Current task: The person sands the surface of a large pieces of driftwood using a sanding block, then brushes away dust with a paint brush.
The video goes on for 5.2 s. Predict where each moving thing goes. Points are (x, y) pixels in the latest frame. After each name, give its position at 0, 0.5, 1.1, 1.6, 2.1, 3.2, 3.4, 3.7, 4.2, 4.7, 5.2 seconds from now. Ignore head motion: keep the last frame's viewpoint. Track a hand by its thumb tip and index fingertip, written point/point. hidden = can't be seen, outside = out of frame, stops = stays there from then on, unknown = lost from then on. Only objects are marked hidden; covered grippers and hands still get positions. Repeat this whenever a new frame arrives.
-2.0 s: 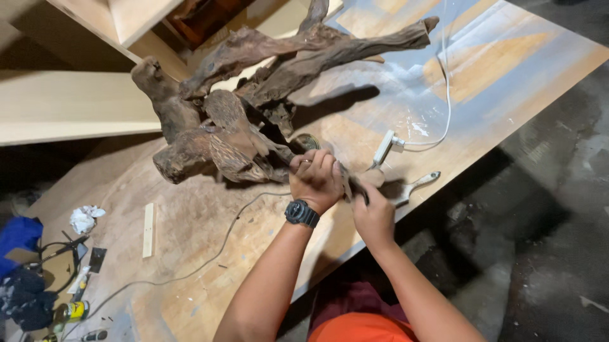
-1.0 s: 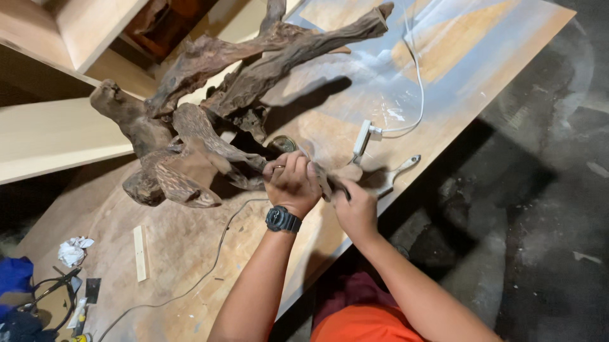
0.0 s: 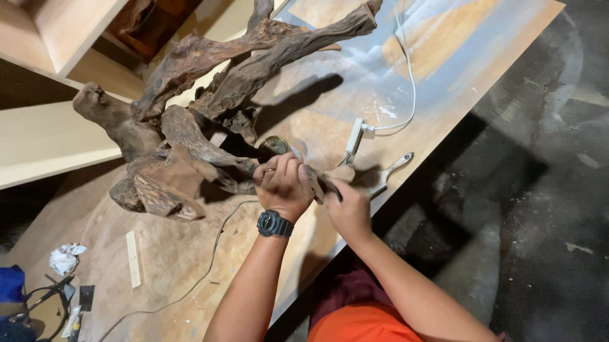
left hand: (303, 171)/(301, 173) (302, 172)/(301, 174) (302, 172)/(300, 173) (302, 172)/(301, 174) (302, 171)/(300, 173) (302, 171)/(300, 173) (301, 172)/(300, 173) (301, 172)/(299, 173) (301, 171)/(299, 173) (302, 171)/(300, 173) (286, 193)/(293, 163)

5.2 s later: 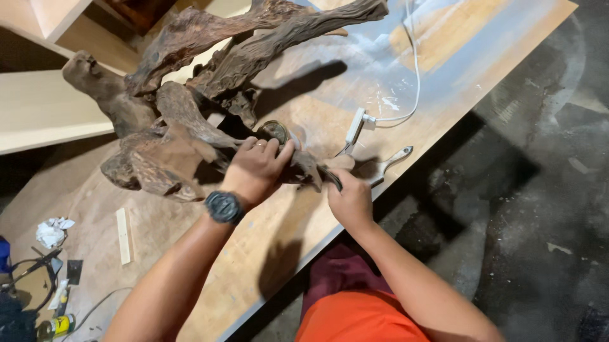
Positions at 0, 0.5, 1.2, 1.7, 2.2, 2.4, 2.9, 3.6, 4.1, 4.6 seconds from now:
large gnarled driftwood: (209, 90) (207, 87) (202, 87) (202, 90) (202, 89) (200, 89) (169, 111) (165, 106) (150, 116) (160, 110)
dark folded sandpaper block: (333, 179) (330, 168) (334, 173) (334, 171) (339, 179) (337, 176) (335, 169) (337, 166) (337, 169) (337, 178)
left hand: (284, 178)/(294, 147) (282, 166)/(291, 148) (281, 169)/(290, 147) (281, 169)/(292, 148) (281, 168)/(292, 147) (277, 167)/(287, 151) (181, 234)/(111, 165) (213, 170)/(191, 150) (238, 186)/(219, 192) (235, 178)/(212, 199)
right hand: (332, 184)/(326, 177) (328, 176)/(325, 169) (331, 180)/(328, 175) (331, 174)/(328, 167) (336, 179)/(330, 176) (336, 177)/(331, 173) (331, 171)/(331, 168) (334, 173)/(332, 165) (338, 174)/(333, 172) (335, 181)/(331, 179)

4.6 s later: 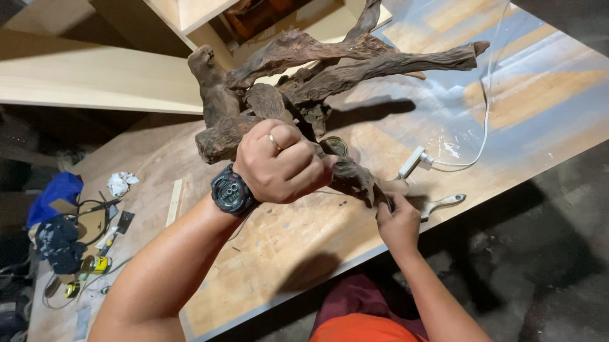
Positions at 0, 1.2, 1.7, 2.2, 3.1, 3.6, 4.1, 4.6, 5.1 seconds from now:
large gnarled driftwood: (291, 96) (314, 88) (312, 87) (312, 90) (288, 121) (283, 126) (298, 111) (308, 100) (300, 97)
dark folded sandpaper block: (387, 202) (384, 200) (383, 201) (382, 181) (449, 218) (420, 221) (406, 208) (402, 211) (383, 216)
left hand: (334, 160)/(307, 173) (312, 144)/(295, 154) (309, 147)/(293, 156) (309, 137)/(291, 152) (288, 181)/(276, 199) (287, 196)/(273, 211) (297, 183)/(278, 196) (312, 137)/(295, 155) (302, 173)/(246, 162)
right hand: (385, 204)/(381, 202) (382, 203)/(377, 194) (381, 207)/(375, 204) (382, 184)/(377, 179) (441, 221)/(446, 214) (428, 214)/(421, 211) (404, 214)/(408, 203) (393, 217)/(406, 223) (377, 218)/(381, 197)

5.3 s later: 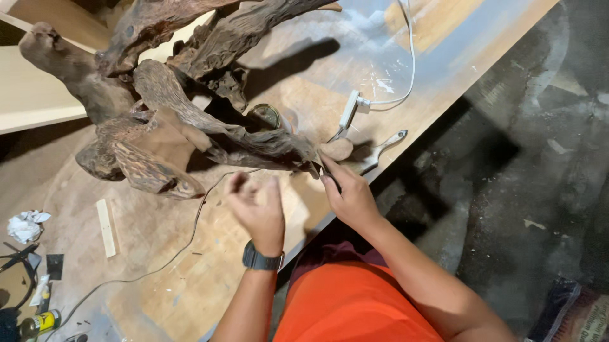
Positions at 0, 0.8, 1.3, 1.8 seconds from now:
dark folded sandpaper block: (330, 176) (323, 164) (329, 177) (325, 159)
left hand: (275, 178)/(234, 178) (282, 139)/(278, 135) (280, 137)/(275, 134) (277, 135)/(274, 133)

